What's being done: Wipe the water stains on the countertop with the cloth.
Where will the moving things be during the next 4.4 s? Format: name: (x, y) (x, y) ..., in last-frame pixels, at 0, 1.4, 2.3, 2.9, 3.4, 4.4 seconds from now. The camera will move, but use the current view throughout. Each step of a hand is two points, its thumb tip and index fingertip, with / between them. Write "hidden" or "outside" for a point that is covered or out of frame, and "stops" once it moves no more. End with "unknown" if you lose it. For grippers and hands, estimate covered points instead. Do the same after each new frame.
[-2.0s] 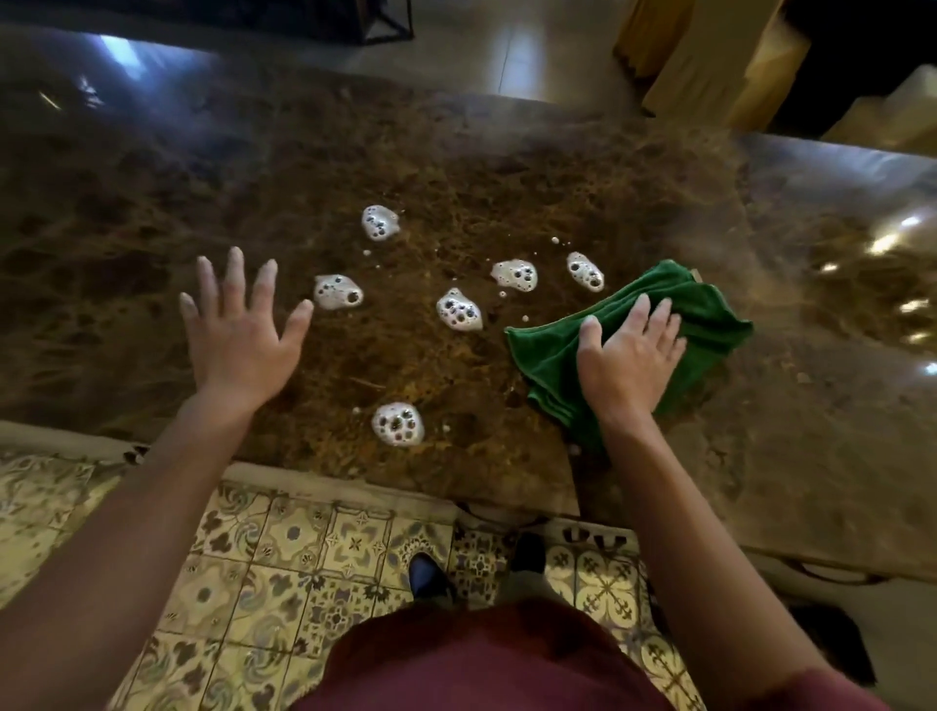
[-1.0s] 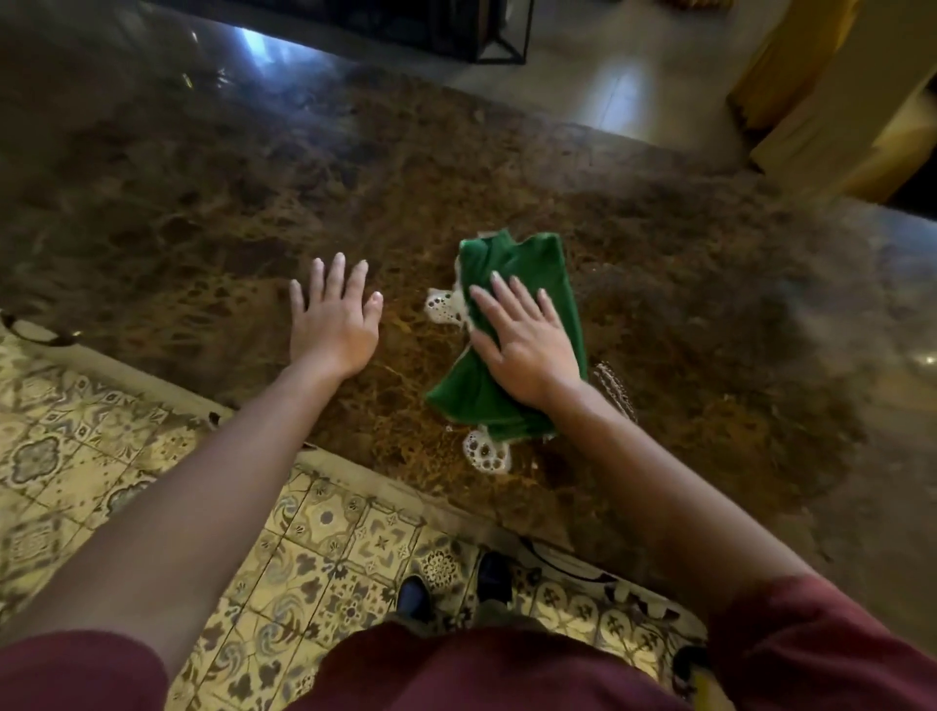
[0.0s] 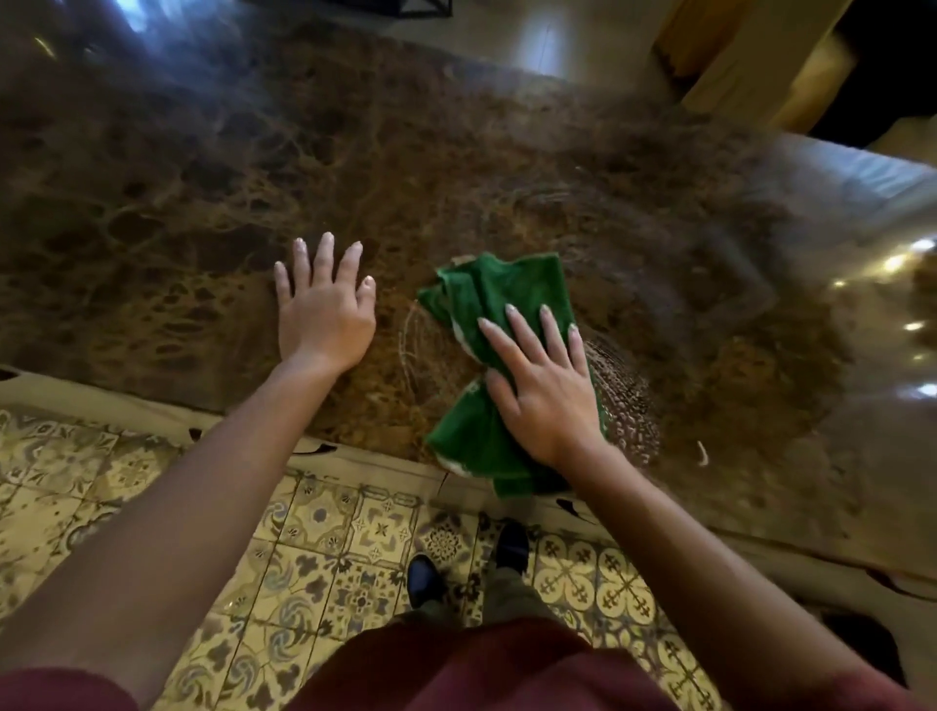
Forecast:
green cloth: (501, 367) (501, 363) (652, 289) (654, 289) (502, 390) (617, 306)
right hand: (489, 371)/(489, 321) (492, 365)/(491, 317) (628, 282)/(663, 256) (644, 281)/(673, 256) (499, 401)/(510, 348) (608, 297)/(650, 270)

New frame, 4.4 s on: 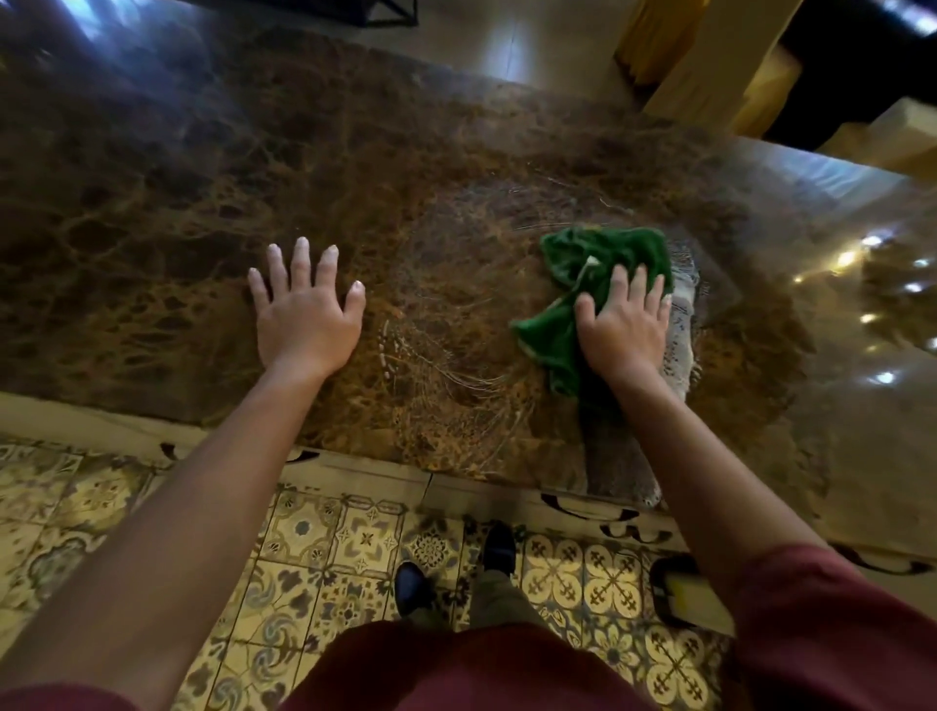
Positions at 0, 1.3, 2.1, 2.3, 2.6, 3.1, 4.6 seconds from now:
green cloth: (593, 303) (490, 428) (789, 405) (857, 377) (885, 329) (932, 338) (710, 289)
left hand: (354, 282)/(325, 249) (341, 278)/(328, 257) (799, 317)/(766, 320) (898, 272)/(889, 288) (840, 240)/(853, 261) (918, 292)/(894, 305) (353, 232)/(326, 206)
right hand: (584, 295)/(623, 268) (517, 401)/(514, 369) (877, 313)/(788, 332) (910, 365)/(829, 343) (936, 336)/(910, 319) outside (686, 256)/(724, 246)

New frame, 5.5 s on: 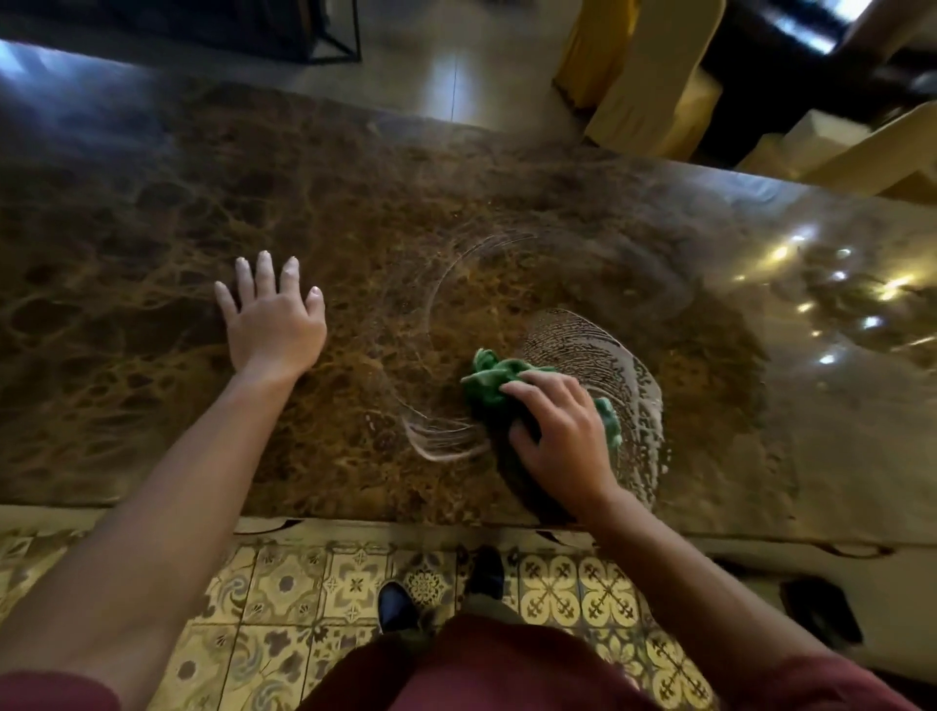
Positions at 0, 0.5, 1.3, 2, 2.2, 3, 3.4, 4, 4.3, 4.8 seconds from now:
green cloth: (534, 410) (495, 349) (507, 414) (581, 309) (425, 387) (516, 299) (460, 345) (476, 326) (422, 491) (578, 395)
right hand: (518, 416)/(514, 385) (460, 362)/(464, 315) (476, 433)/(473, 381) (546, 296)/(568, 264) (392, 410)/(397, 357) (483, 294)/(499, 257) (434, 355)/(432, 312) (452, 329)/(449, 294) (416, 522)/(387, 500) (603, 377)/(577, 358)

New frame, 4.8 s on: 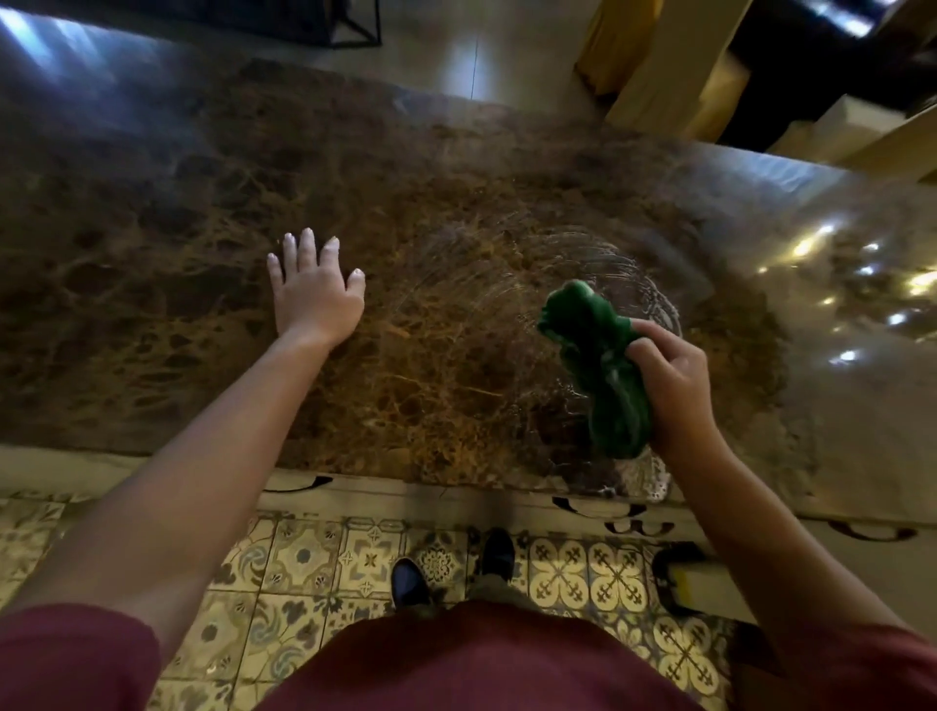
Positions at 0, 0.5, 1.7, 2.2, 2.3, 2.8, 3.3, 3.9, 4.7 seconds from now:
green cloth: (602, 364) (616, 393) (744, 413) (670, 332) (647, 298) (453, 252) (484, 394) (594, 202) (445, 364)
left hand: (353, 270)/(330, 242) (596, 313)/(597, 312) (651, 292)/(640, 273) (339, 248)/(306, 226) (339, 251)/(303, 226) (331, 245)/(307, 223) (330, 248)/(305, 225) (353, 232)/(328, 209) (319, 231)/(329, 214)
right hand: (627, 347)/(602, 328) (677, 341)/(575, 339) (739, 409)/(759, 363) (645, 317)/(685, 297) (621, 284)/(658, 265) (437, 255)/(426, 217) (496, 372)/(471, 353) (596, 194)/(592, 175) (431, 369)/(391, 356)

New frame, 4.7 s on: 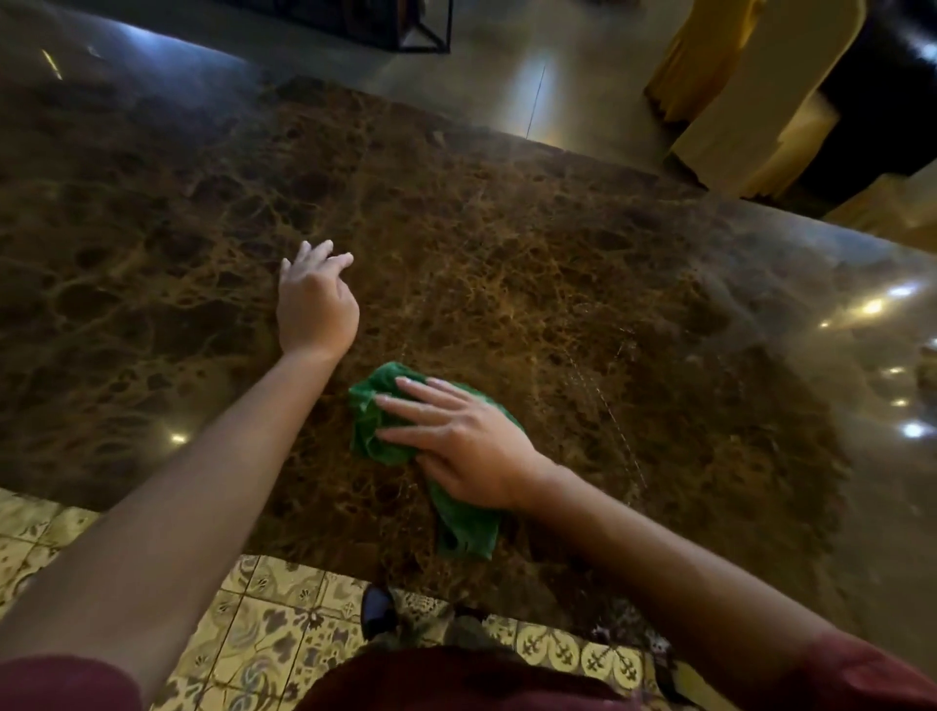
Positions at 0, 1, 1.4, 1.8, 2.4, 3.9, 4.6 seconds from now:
green cloth: (436, 447) (525, 250) (422, 506) (579, 528) (609, 380) (603, 407) (734, 568)
left hand: (327, 274)/(342, 255) (344, 273)/(346, 251) (345, 281)/(352, 255) (397, 312)/(402, 289) (467, 357)/(448, 311) (479, 343)/(480, 326) (520, 367)/(497, 321)
right hand: (420, 451)/(379, 430) (528, 226)/(525, 210) (387, 496)/(359, 472) (584, 474)/(570, 449) (567, 351)/(567, 309) (590, 422)/(580, 369) (756, 556)/(738, 509)

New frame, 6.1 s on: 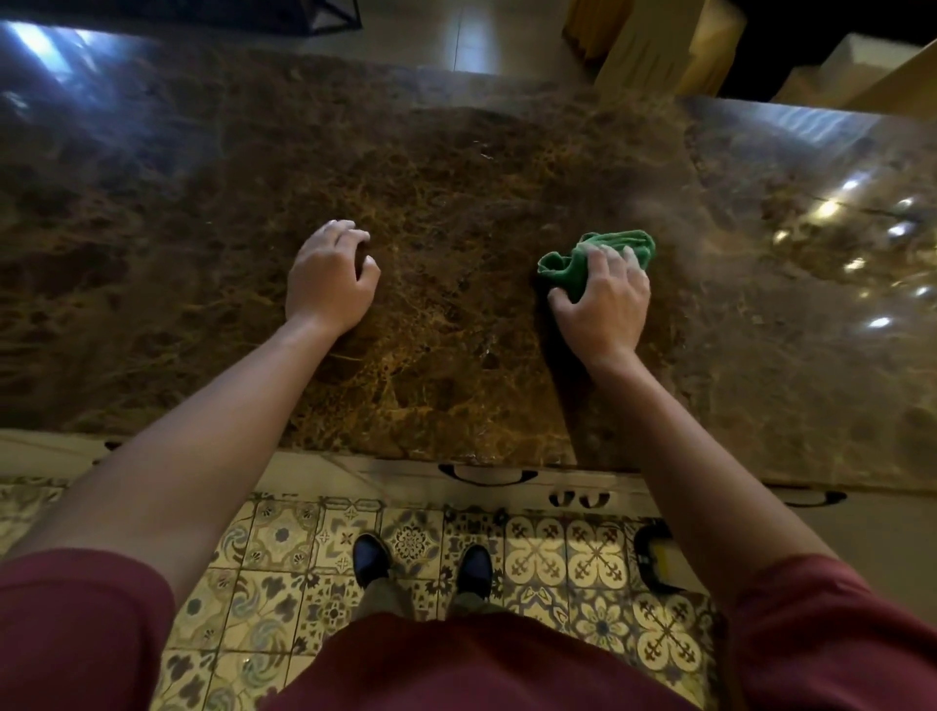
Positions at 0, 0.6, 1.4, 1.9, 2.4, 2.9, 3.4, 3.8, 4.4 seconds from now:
green cloth: (593, 264) (408, 537) (562, 292) (385, 472) (525, 428) (632, 313) (656, 282) (724, 339) outside
left hand: (367, 258)/(358, 236) (363, 257)/(365, 243) (387, 282)/(379, 257) (385, 281)/(382, 259) (404, 273)/(410, 261) (631, 307)/(631, 253) (694, 301)/(679, 262) (764, 285)/(783, 281) outside
right hand: (552, 290)/(584, 251) (417, 569)/(397, 521) (564, 278)/(588, 256) (399, 468)/(384, 445) (529, 384)/(518, 372) (697, 220)/(644, 238) (724, 213)/(661, 222) (784, 299)/(728, 297) outside

